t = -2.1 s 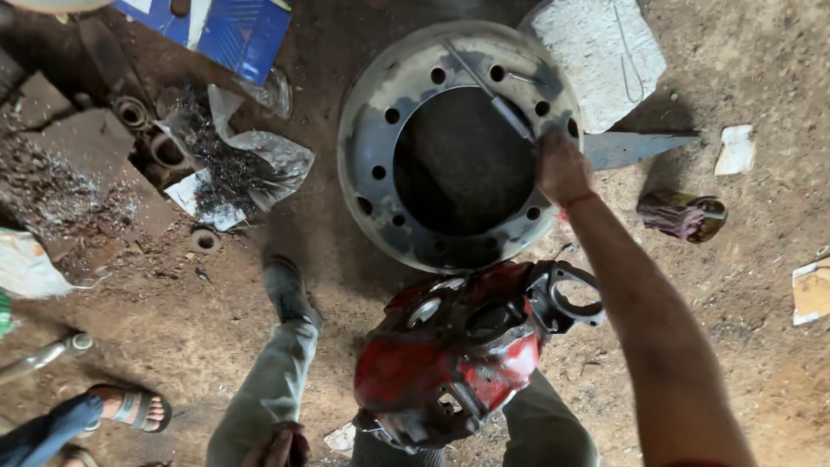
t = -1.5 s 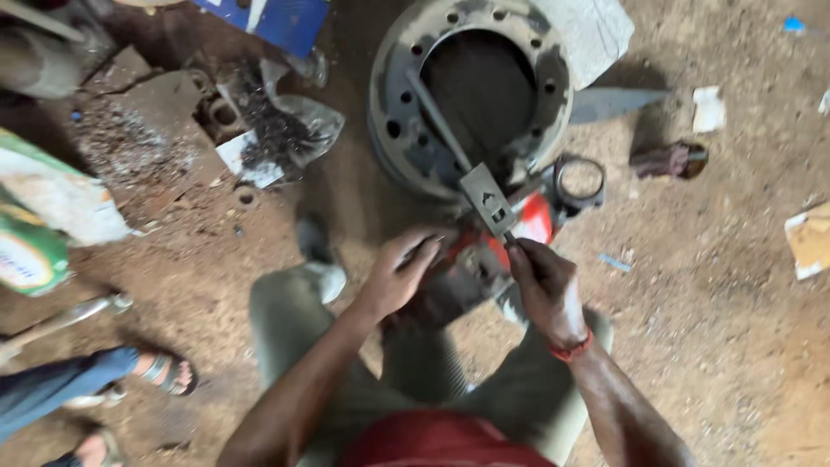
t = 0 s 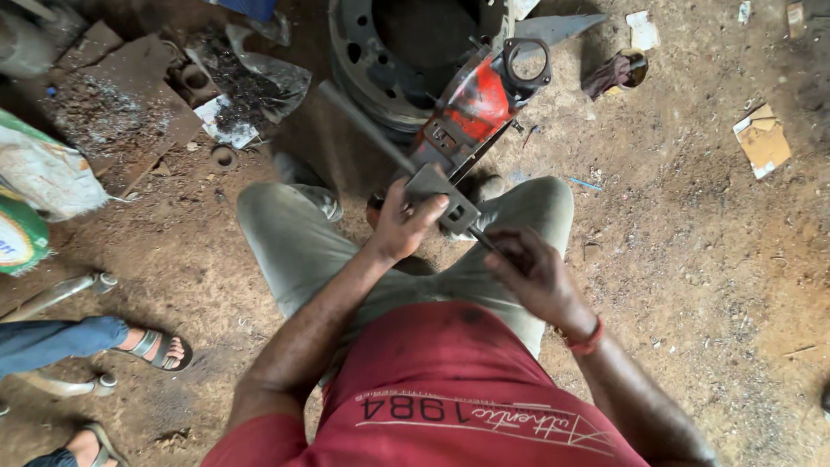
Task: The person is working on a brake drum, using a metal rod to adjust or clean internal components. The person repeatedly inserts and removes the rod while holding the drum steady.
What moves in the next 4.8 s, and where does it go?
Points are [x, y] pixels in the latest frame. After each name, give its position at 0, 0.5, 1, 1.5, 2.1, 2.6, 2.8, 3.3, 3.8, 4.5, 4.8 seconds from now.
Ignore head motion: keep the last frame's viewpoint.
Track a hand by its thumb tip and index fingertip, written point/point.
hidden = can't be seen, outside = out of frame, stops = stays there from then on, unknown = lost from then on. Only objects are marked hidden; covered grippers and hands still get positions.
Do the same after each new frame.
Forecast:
metal tap wrench with two rod handles: [442, 198] [415, 224] [416, 217] [454, 179] [480, 134] [467, 138] [465, 135] [467, 138] [455, 137] [460, 126] [459, 130]
left hand: [441, 203]/[443, 198] [406, 228]/[405, 214] [412, 219]/[419, 221] [451, 177]/[461, 170] [405, 147]/[408, 143] [416, 147]/[422, 149] [417, 131]/[428, 132] [484, 177]/[491, 173] [420, 163]/[433, 156] [480, 163]/[482, 157] [460, 185]/[462, 165]
right hand: [501, 252]/[505, 258] [485, 264]/[484, 258] [483, 258]/[483, 254] [467, 212]/[475, 164] [474, 153]/[477, 123] [462, 157]/[463, 124] [466, 156]/[468, 132] [456, 143]/[476, 145] [458, 134]/[457, 121] [461, 121]/[473, 135] [461, 135]/[447, 105]

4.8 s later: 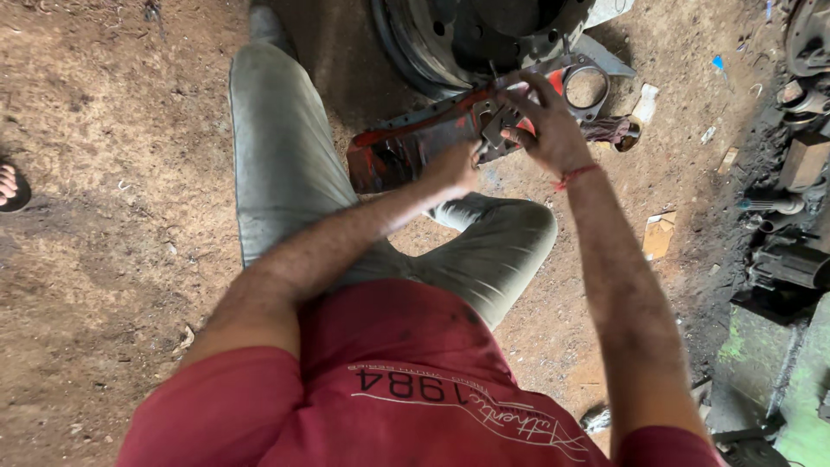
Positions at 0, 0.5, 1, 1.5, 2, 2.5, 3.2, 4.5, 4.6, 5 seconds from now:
left hand: [468, 176]/[476, 156] [472, 96]/[485, 63] [460, 158]/[445, 158] [482, 136]/[474, 100] [466, 117]/[467, 114] [458, 121]/[459, 122] [482, 127]/[481, 99] [500, 120]/[490, 113] [489, 136]/[482, 128] [474, 87]/[484, 89]
right hand: [505, 133]/[510, 96] [503, 126]/[512, 135] [500, 127]/[513, 99] [501, 108]/[498, 136] [491, 132]/[507, 97] [488, 139]/[505, 106] [503, 114]/[518, 130] [508, 127]/[510, 80] [511, 119]/[515, 81] [512, 124]/[527, 119]

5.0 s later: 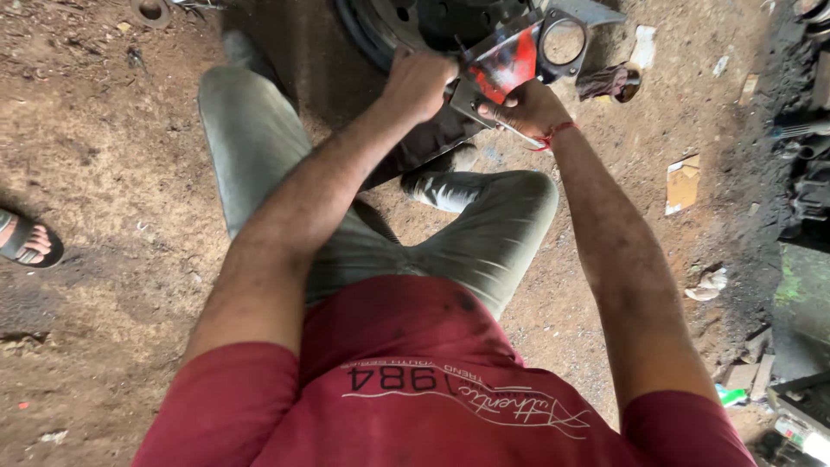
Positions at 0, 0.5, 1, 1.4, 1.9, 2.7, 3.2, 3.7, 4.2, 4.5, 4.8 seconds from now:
metal tap wrench with two rod handles: [475, 104] [479, 110] [473, 106] [464, 116] [468, 98] [463, 109] [467, 108] [465, 99] [470, 103] [459, 119] [451, 121]
left hand: [437, 83]/[448, 83] [470, 74]/[439, 35] [465, 93]/[463, 86] [446, 140]/[445, 149] [445, 59]/[446, 54] [424, 115]/[416, 116] [450, 129]/[442, 91] [423, 69]/[427, 35] [385, 113]/[387, 110] [297, 55]/[299, 54] [305, 54]/[311, 54]
right hand: [482, 112]/[499, 104] [478, 104]/[490, 111] [476, 120]/[476, 71] [478, 116]/[485, 94] [467, 102]/[485, 120] [465, 110]/[478, 95] [462, 117]/[480, 126] [465, 102]/[475, 140] [490, 106]/[461, 77] [458, 143]/[489, 129] [468, 105]/[474, 130]

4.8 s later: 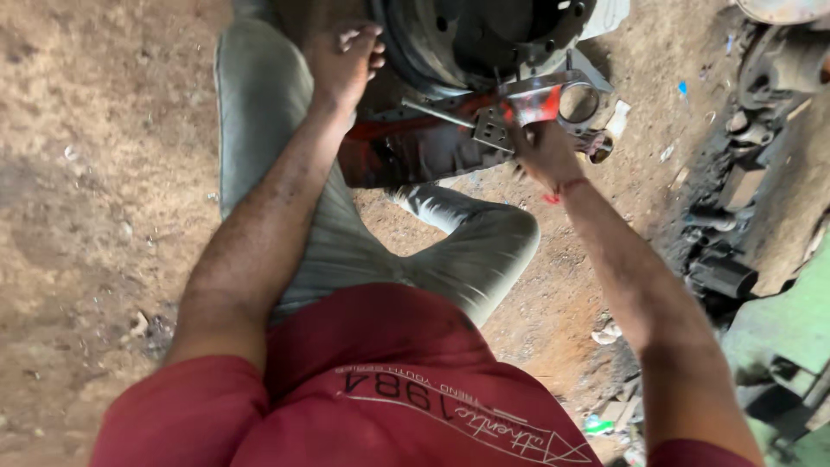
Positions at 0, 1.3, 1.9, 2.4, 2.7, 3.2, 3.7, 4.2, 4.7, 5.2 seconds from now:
metal tap wrench with two rod handles: [497, 131] [513, 118] [504, 134] [504, 128] [473, 133] [504, 117] [487, 133] [484, 117] [489, 121] [465, 125]
left hand: [371, 27]/[377, 29] [428, 145]/[409, 144] [534, 61]/[536, 43] [443, 102]/[415, 106] [530, 69]/[516, 69] [444, 73]/[417, 70] [537, 146]/[540, 148] [490, 46]/[470, 47] [493, 99]/[482, 92] [497, 96]/[498, 91]
right hand: [519, 119]/[517, 145] [468, 169]/[476, 165] [475, 176]/[462, 181] [560, 158]/[572, 155] [435, 209]/[437, 179] [546, 168]/[550, 165] [383, 126]/[372, 124] [493, 203]/[489, 200] [441, 162]/[441, 152] [418, 152]/[419, 138]

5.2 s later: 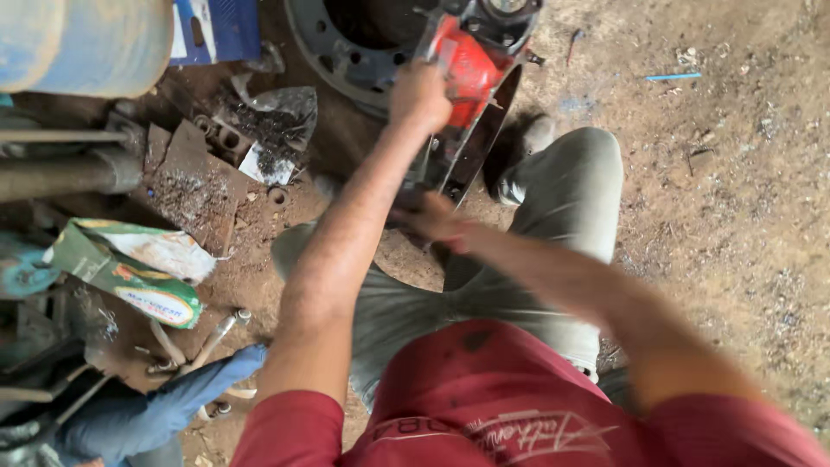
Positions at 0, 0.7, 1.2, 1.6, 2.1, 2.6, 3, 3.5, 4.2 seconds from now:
metal tap wrench with two rod handles: [421, 149] [415, 121] [436, 137] [416, 119] [411, 117] [415, 126] [429, 131] [424, 152] [431, 148]
left hand: [430, 97]/[433, 88] [361, 111]/[374, 135] [436, 124]/[447, 97] [379, 153]/[375, 137] [380, 154]/[374, 143] [368, 160]/[344, 165] [362, 126]/[348, 126] [476, 146]/[490, 140] [478, 144]/[480, 132]
right hand: [389, 212]/[394, 195] [531, 147]/[523, 142] [397, 210]/[394, 212] [474, 114]/[432, 122] [459, 114]/[426, 117] [550, 97]/[536, 94] [517, 151]/[517, 144] [396, 231]/[383, 222] [385, 239]/[380, 227]

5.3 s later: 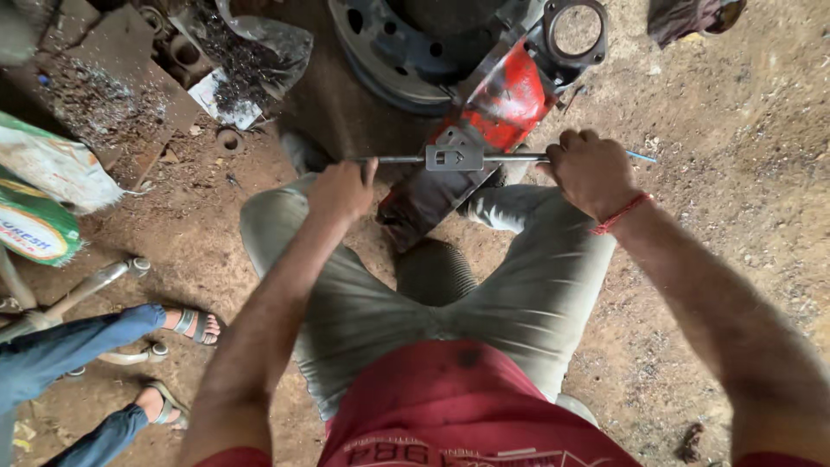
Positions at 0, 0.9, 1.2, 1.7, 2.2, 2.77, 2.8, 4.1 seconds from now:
metal tap wrench with two rod handles: [454, 157] [458, 157] [464, 157] [465, 160] [457, 159] [441, 152] [440, 147] [473, 135]
left hand: [376, 154]/[358, 176] [376, 179]/[372, 172] [377, 177]/[377, 176] [380, 178]/[379, 186] [392, 119]/[384, 120] [384, 126]/[370, 144] [379, 124]/[362, 141] [476, 149]/[474, 142]
right hand: [534, 173]/[551, 162] [526, 154]/[533, 127] [532, 153]/[530, 146] [521, 151]/[549, 146] [512, 212]/[517, 213] [466, 172]/[454, 161] [485, 171]/[476, 161] [441, 208]/[441, 198]

